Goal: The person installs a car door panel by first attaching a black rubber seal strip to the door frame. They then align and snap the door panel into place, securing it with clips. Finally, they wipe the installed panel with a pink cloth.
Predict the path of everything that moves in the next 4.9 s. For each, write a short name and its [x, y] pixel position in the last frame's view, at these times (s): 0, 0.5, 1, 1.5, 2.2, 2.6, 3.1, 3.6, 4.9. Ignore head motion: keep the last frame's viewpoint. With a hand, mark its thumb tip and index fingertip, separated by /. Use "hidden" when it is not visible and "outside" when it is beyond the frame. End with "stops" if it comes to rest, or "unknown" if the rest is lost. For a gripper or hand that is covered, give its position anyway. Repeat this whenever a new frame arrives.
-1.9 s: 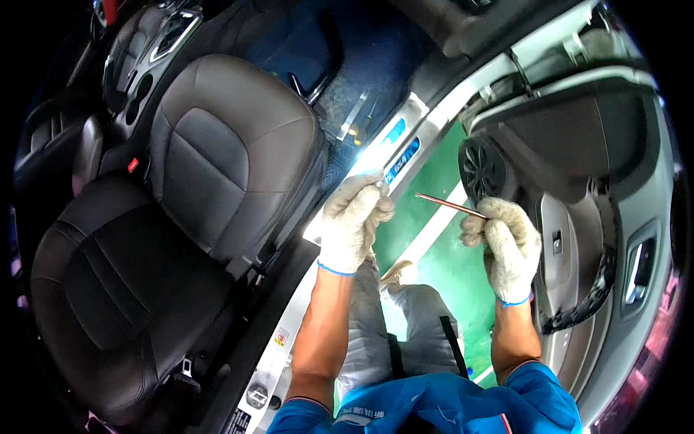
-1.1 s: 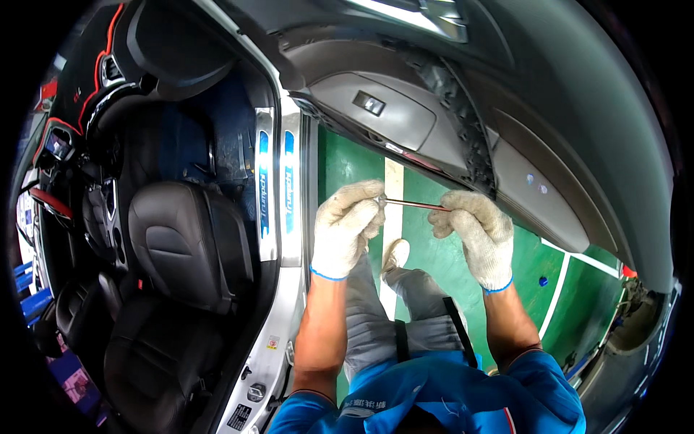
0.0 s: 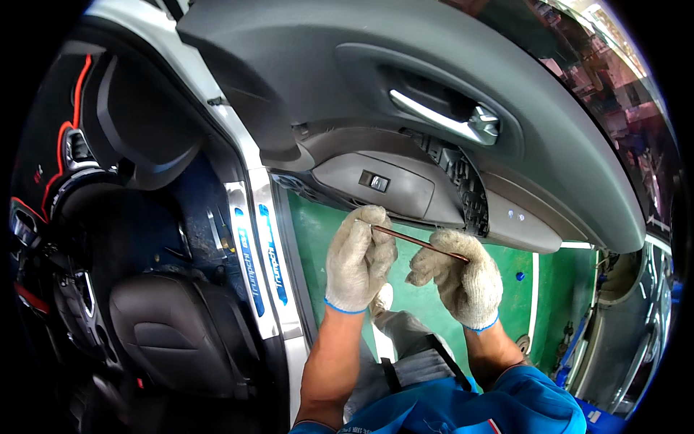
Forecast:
copper-colored L-shaped hex key: [423, 243] [424, 236] [431, 221] [434, 223] [445, 201] [439, 188] [425, 171] hidden hidden
small silver bolt: [370, 226] [377, 212] [394, 195] [412, 200] [431, 179] [426, 172] [414, 159] hidden hidden
left hand: [357, 224]/[380, 215] [368, 213]/[395, 202] [382, 196]/[413, 184] [402, 198]/[430, 193] [420, 172]/[441, 176] [404, 185]/[405, 160] [399, 184]/[400, 159] [432, 139]/[429, 122] [435, 118]/[437, 112]
right hand: [476, 266]/[434, 238] [455, 262]/[448, 244] [453, 252]/[456, 219] [440, 243]/[452, 233] [447, 226]/[451, 224] [442, 204]/[447, 200] [429, 182]/[429, 175] [412, 164]/[424, 150] [416, 175]/[428, 142]

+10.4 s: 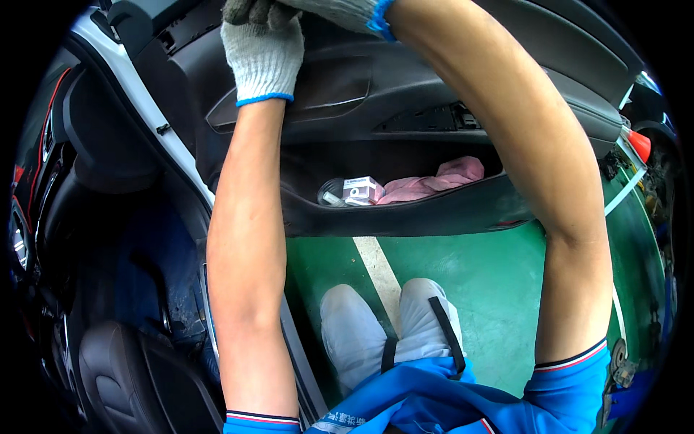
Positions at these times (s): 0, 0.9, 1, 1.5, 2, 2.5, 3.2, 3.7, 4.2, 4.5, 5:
copper-colored L-shaped hex key: hidden hidden hidden hidden hidden [525, 140] [439, 252] [445, 255] [480, 231] [496, 202] [495, 169]
small silver bolt: hidden hidden hidden hidden hidden hidden [397, 265] [401, 251] [456, 184] [482, 142] [492, 123]
left hand: [278, 1]/outside [263, 2]/outside [271, 0]/outside outside [389, 279]/[397, 285] [396, 269]/[391, 253] [401, 273]/[399, 254] [403, 254]/[411, 238] [439, 175]/[469, 174] [474, 148]/[509, 158] [486, 143]/[507, 160]

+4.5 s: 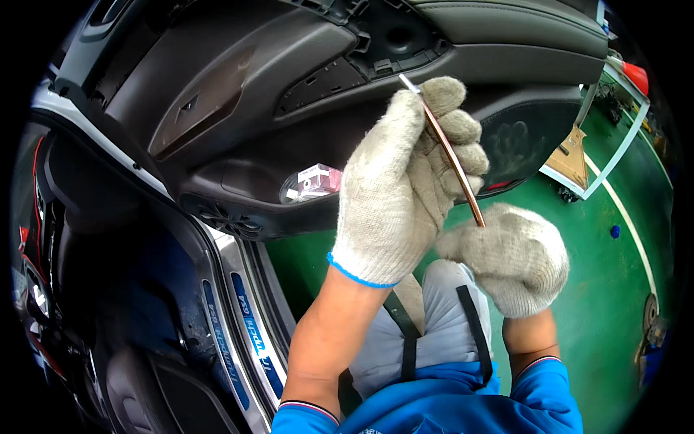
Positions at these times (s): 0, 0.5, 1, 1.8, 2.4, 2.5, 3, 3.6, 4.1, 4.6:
copper-colored L-shaped hex key: [452, 161] [433, 115] [423, 114] [410, 78] [402, 65] [401, 65] hidden hidden [414, 59] [428, 84]
small silver bolt: [409, 85] [404, 53] [404, 41] hidden hidden hidden hidden hidden hidden hidden
left hand: [386, 94]/[453, 94] [409, 83]/[456, 100] [396, 63]/[437, 82] [369, 71]/[411, 75] [349, 84]/[394, 85] [348, 84]/[392, 86] [351, 90]/[396, 91] [366, 93]/[409, 95] [396, 71]/[427, 71] [352, 111]/[383, 106]
right hand: [453, 267]/[446, 247] [434, 217]/[428, 176] [435, 186]/[443, 149] [421, 122]/[421, 100] [413, 96]/[413, 80] [411, 99]/[411, 79] [408, 82]/[398, 57] [401, 70]/[406, 54] [430, 87]/[425, 60] [417, 89]/[409, 70]

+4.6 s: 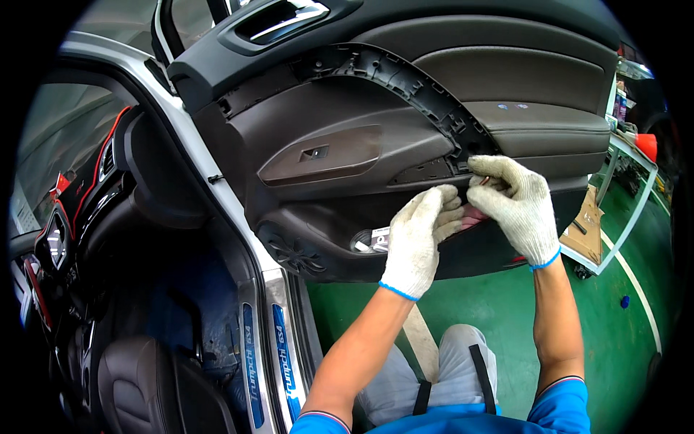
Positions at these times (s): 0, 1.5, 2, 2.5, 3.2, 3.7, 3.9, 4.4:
copper-colored L-shaped hex key: [485, 180] hidden hidden hidden [479, 160] [485, 166] [488, 169] hidden
left hand: [434, 190]/[450, 190] [442, 254]/[453, 256] [447, 262]/[458, 264] [453, 271]/[463, 274] [450, 267]/[460, 268] [448, 269]/[458, 269] [443, 268]/[453, 270] [454, 264]/[464, 265]
right hand: [479, 183]/[474, 168] [487, 159]/[486, 147] [485, 165]/[480, 147] [492, 172]/[485, 148] [489, 166]/[482, 153] [475, 161]/[466, 152] [488, 178]/[467, 162] [471, 169]/[484, 166]

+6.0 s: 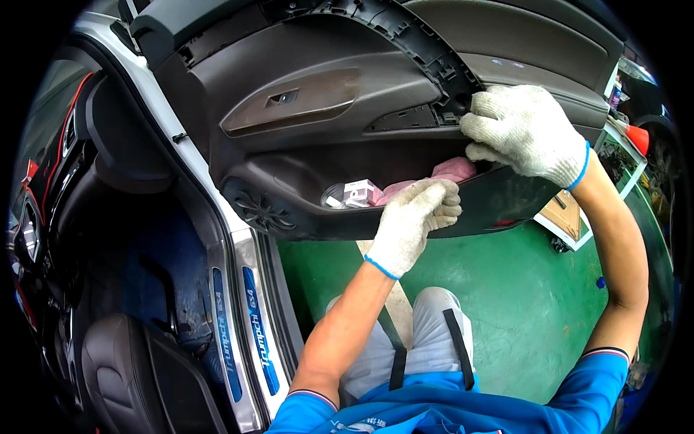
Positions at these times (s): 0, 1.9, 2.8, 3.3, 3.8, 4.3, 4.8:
left hand: [438, 186]/[451, 188] [465, 125]/[460, 123] [441, 120]/[446, 106] [438, 119]/[441, 103] [433, 120]/[436, 104] [384, 164]/[384, 149] [381, 177]/[381, 163]

